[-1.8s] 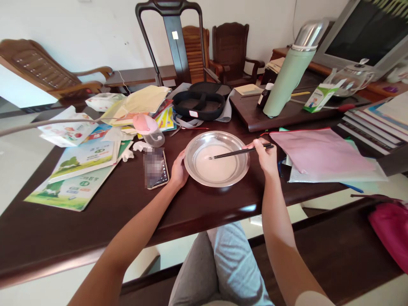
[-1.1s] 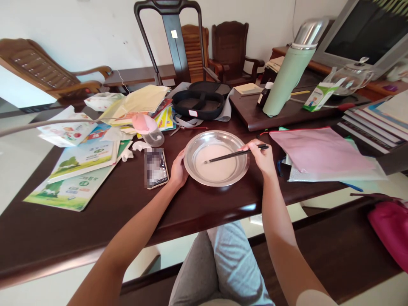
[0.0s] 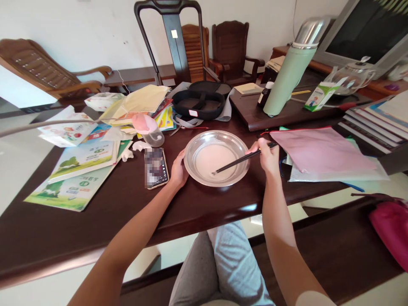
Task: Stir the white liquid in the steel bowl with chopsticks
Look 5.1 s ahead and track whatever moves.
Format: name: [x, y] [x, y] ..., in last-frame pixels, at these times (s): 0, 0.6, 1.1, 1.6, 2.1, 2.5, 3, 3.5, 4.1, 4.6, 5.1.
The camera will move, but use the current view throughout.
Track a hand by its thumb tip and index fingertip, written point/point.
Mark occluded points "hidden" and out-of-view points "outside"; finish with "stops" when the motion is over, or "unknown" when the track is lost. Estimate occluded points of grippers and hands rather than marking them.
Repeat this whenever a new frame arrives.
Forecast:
pair of black chopsticks: [245, 158] [240, 151] [246, 151] [250, 155] [242, 158] [244, 158] [236, 157] [240, 152] [244, 158] [237, 155] [241, 152]
right hand: [259, 137]/[255, 153] [252, 139]/[250, 151] [260, 135]/[255, 149] [264, 134]/[257, 150] [254, 139]/[251, 153] [256, 138]/[253, 153] [248, 142]/[246, 153] [252, 139]/[249, 152] [256, 137]/[252, 153] [248, 142]/[247, 153] [253, 139]/[250, 151]

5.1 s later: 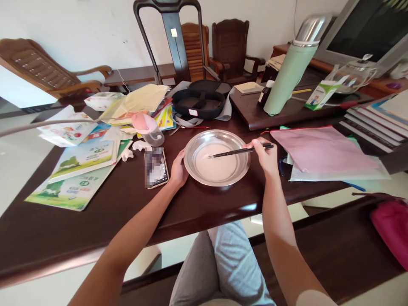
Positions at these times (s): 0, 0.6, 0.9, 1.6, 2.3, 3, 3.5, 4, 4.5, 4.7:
pair of black chopsticks: [241, 151] [249, 156] [248, 151] [238, 154] [241, 158] [252, 151] [251, 155] [240, 157] [238, 153] [251, 155]
right hand: [253, 138]/[250, 151] [263, 134]/[257, 151] [261, 136]/[255, 150] [249, 141]/[247, 152] [254, 139]/[251, 153] [267, 133]/[258, 148] [267, 134]/[259, 150] [255, 139]/[250, 152] [252, 139]/[248, 151] [266, 134]/[259, 150]

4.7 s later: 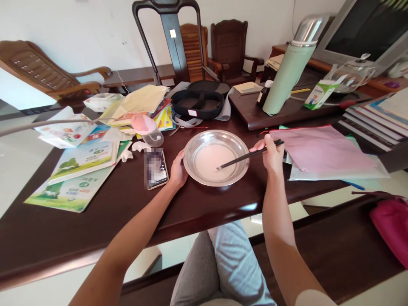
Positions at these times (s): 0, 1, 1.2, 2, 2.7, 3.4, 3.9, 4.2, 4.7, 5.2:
pair of black chopsticks: [250, 155] [238, 152] [248, 156] [250, 154] [251, 153] [247, 151] [250, 155] [250, 154] [243, 156] [239, 153]
right hand: [265, 134]/[258, 150] [251, 139]/[248, 151] [262, 134]/[257, 150] [265, 134]/[259, 151] [264, 135]/[258, 150] [260, 135]/[255, 150] [263, 135]/[257, 150] [263, 135]/[257, 150] [256, 138]/[252, 152] [252, 140]/[248, 151]

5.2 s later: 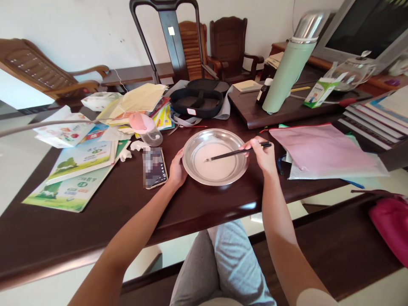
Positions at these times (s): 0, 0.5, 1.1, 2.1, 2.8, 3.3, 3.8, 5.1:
pair of black chopsticks: [238, 152] [249, 152] [238, 157] [250, 156] [248, 152] [244, 156] [237, 152] [250, 152]
right hand: [252, 139]/[247, 150] [263, 135]/[256, 149] [251, 140]/[248, 152] [263, 134]/[257, 150] [261, 134]/[255, 150] [257, 136]/[252, 151] [248, 139]/[245, 150] [263, 133]/[256, 149]

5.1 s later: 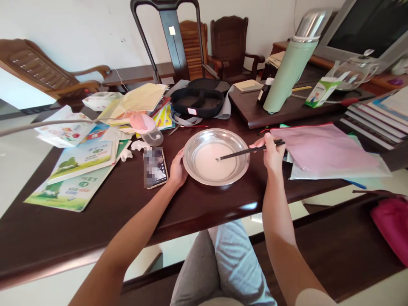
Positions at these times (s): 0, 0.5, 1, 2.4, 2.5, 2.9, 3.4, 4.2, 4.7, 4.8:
pair of black chopsticks: [251, 151] [242, 156] [238, 151] [245, 155] [236, 153] [236, 152] [245, 148] [247, 147] [251, 151] [241, 154]
right hand: [264, 133]/[256, 148] [255, 136]/[251, 150] [250, 137]/[248, 150] [259, 135]/[253, 150] [248, 139]/[245, 151] [248, 139]/[245, 150] [258, 134]/[252, 148] [260, 132]/[254, 147] [264, 132]/[257, 148] [253, 136]/[250, 150]

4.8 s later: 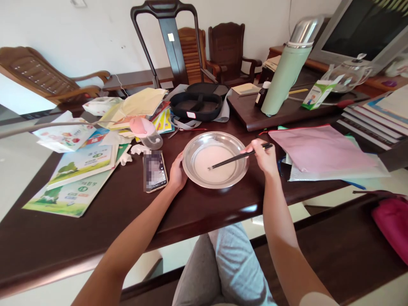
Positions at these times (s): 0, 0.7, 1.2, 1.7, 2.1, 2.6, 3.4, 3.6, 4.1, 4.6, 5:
pair of black chopsticks: [240, 156] [250, 153] [240, 157] [236, 153] [236, 153] [244, 152] [247, 151] [237, 157] [238, 152] [249, 153] [249, 154]
right hand: [252, 139]/[249, 153] [262, 135]/[256, 150] [252, 140]/[249, 153] [246, 142]/[244, 152] [247, 142]/[244, 152] [256, 137]/[252, 150] [259, 135]/[253, 150] [249, 141]/[247, 153] [249, 140]/[247, 151] [261, 135]/[255, 150] [261, 134]/[255, 150]

